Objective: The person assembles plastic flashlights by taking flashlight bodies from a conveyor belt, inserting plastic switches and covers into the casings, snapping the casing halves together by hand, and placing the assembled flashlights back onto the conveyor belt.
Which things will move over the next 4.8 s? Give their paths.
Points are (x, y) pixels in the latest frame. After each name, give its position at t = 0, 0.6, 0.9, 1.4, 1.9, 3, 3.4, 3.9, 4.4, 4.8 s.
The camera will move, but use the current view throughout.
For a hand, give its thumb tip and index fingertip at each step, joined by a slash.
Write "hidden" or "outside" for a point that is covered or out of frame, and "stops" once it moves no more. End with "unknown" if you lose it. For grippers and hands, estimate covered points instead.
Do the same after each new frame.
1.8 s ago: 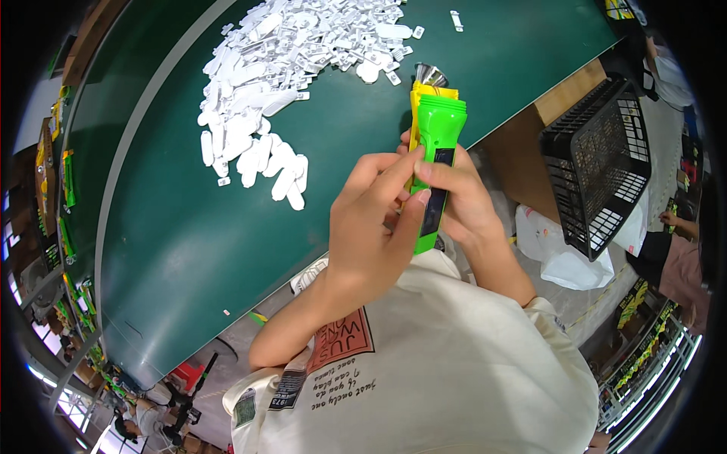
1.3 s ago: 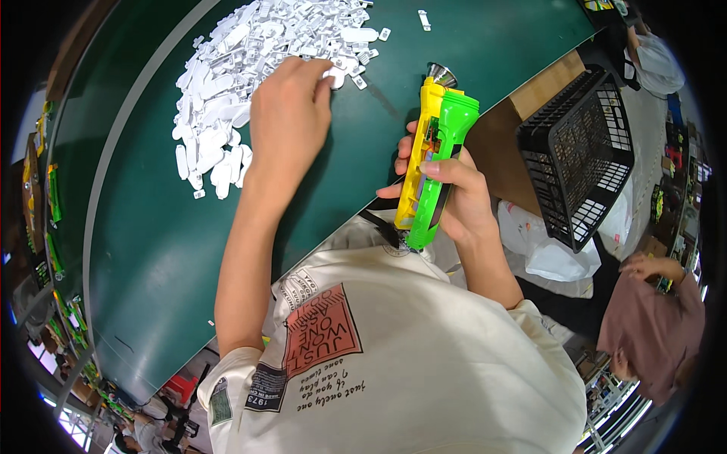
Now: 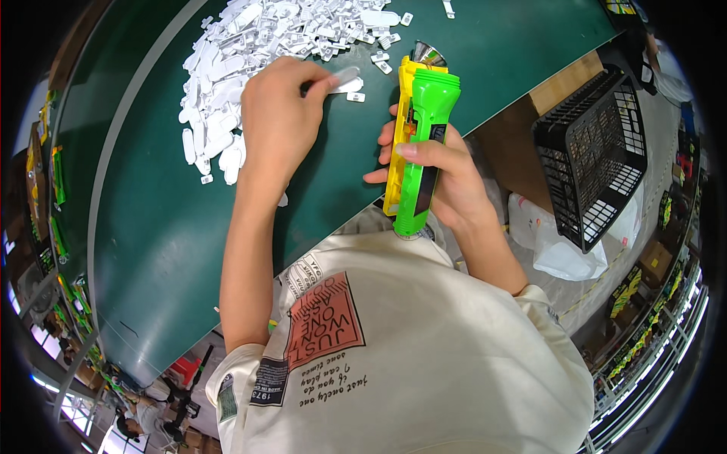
green and yellow flashlight: (419, 148) (357, 176) (344, 187) (336, 194) (329, 194) (339, 190) (339, 187) (334, 196) (335, 189) (350, 181)
white oval plastic cover: (344, 76) (326, 153) (297, 162) (303, 170) (304, 177) (310, 166) (309, 165) (301, 169) (306, 163) (331, 156)
left hand: (332, 85)/(323, 72) (322, 170)/(322, 166) (300, 176)/(298, 179) (302, 178)/(300, 167) (302, 177)/(305, 165) (315, 171)/(303, 159) (310, 173)/(300, 160) (307, 175)/(304, 195) (307, 170)/(307, 180) (327, 169)/(327, 174)
right hand: (405, 148)/(390, 110) (336, 191)/(325, 153) (327, 205)/(312, 167) (321, 212)/(304, 171) (318, 197)/(306, 174) (332, 210)/(310, 170) (329, 210)/(309, 166) (328, 216)/(308, 174) (329, 211)/(308, 166) (346, 208)/(328, 157)

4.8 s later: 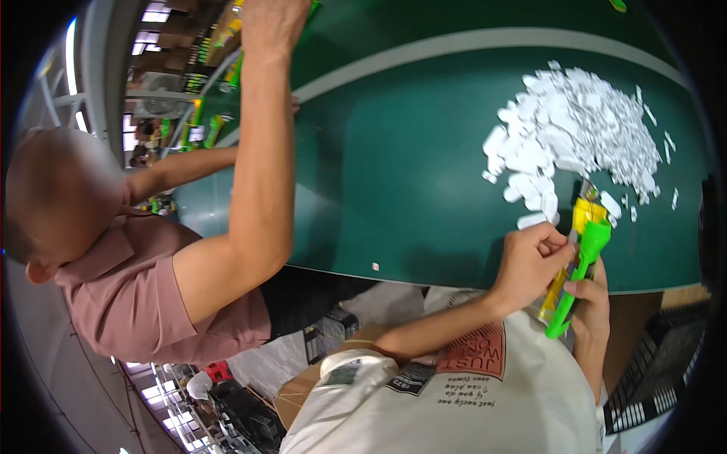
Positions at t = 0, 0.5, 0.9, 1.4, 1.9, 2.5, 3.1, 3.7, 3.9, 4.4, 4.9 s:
green and yellow flashlight: (576, 267) (565, 260) (566, 249) (567, 248) (576, 267) (570, 242) (577, 225) (575, 223) (575, 223) (572, 220) (584, 217)
white oval plastic cover: (573, 239) (567, 233) (562, 227) (555, 220) (566, 231) hidden hidden hidden hidden hidden hidden
left hand: (564, 246)/(560, 249) (555, 236)/(552, 244) (553, 238)/(553, 225) (548, 235)/(550, 240) (572, 241)/(563, 248) (568, 268)/(559, 223) (567, 249)/(564, 201) (559, 246)/(559, 200) (558, 245)/(561, 201) (560, 236)/(564, 198) (562, 242)/(559, 222)
right hand: (569, 283)/(567, 237) (560, 275)/(556, 226) (558, 266)/(563, 215) (560, 264)/(556, 217) (575, 283)/(561, 234) (582, 229)/(568, 212) (600, 229)/(580, 199) (599, 235)/(578, 201) (598, 238)/(577, 200) (591, 223)/(567, 202) (611, 225)/(591, 194)

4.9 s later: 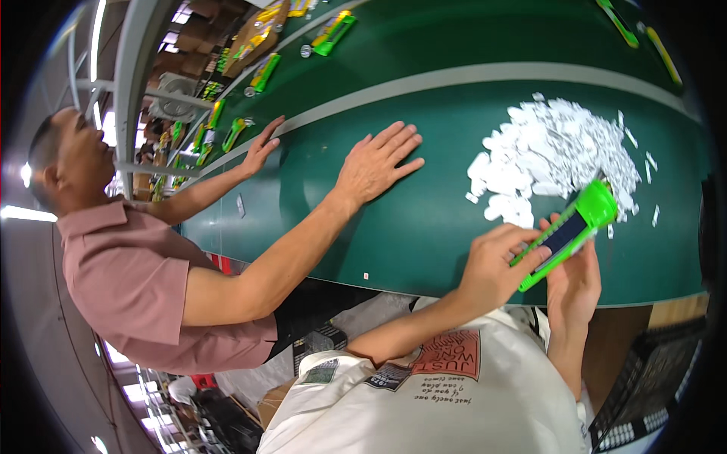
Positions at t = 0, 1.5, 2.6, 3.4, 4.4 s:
green and yellow flashlight: (565, 235) (538, 248) (603, 295) (604, 297) (574, 293)
white oval plastic cover: hidden hidden hidden (613, 305) (588, 295)
small white plastic switch: (589, 236) (589, 236) (589, 236) (584, 237) (578, 271)
left hand: (542, 256)/(540, 239) (477, 252)/(509, 310) (561, 301)/(562, 309) (580, 245)/(582, 236) (558, 268)/(577, 267)
right hand: (589, 242)/(573, 215) (557, 227)/(542, 198) (615, 292)/(616, 261) (627, 281)/(614, 264) (603, 257)/(577, 253)

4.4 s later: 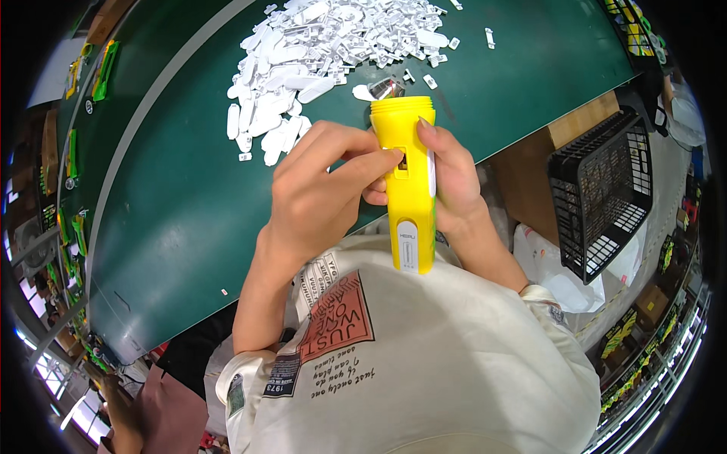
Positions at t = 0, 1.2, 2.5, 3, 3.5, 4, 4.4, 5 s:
green and yellow flashlight: (409, 184) (398, 182) (374, 184) (363, 151) (381, 153) (368, 151) (368, 162) (357, 201)
white oval plastic cover: (432, 174) (419, 183) (390, 188) hidden hidden hidden hidden hidden
small white plastic switch: (396, 155) (380, 166) (357, 166) hidden hidden hidden hidden hidden
left hand: (370, 168)/(388, 154) (383, 161)/(350, 146) (337, 169)/(335, 139) (371, 200)/(346, 203) (408, 214)/(390, 175) (376, 191)/(348, 169) (371, 196)/(344, 179) (352, 194)/(317, 184)
right hand: (422, 117)/(380, 137) (408, 126)/(365, 139) (367, 131)/(347, 140) (409, 93)/(347, 104) (418, 85)/(346, 128) (344, 178)/(338, 120) (334, 211)/(326, 150) (316, 245)/(303, 200)

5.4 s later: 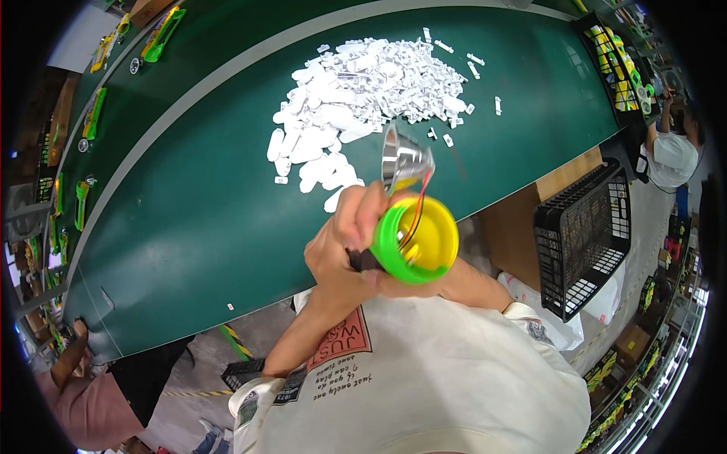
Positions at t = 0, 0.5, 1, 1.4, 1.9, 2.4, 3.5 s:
green and yellow flashlight: (402, 245) (412, 200) (416, 179) (375, 149) (368, 141) (372, 147) (377, 148)
left hand: (389, 238)/(371, 208) (397, 237)/(377, 201) (399, 251)/(378, 211) (316, 192)/(382, 217) (378, 215)/(346, 184) (311, 206)/(284, 183) (352, 224)/(345, 217)
right hand: (372, 271)/(375, 237) (412, 223)/(407, 162) (456, 157)/(406, 112) (396, 144)/(373, 119) (380, 139)/(344, 126) (393, 149)/(352, 126) (383, 128)/(362, 114)

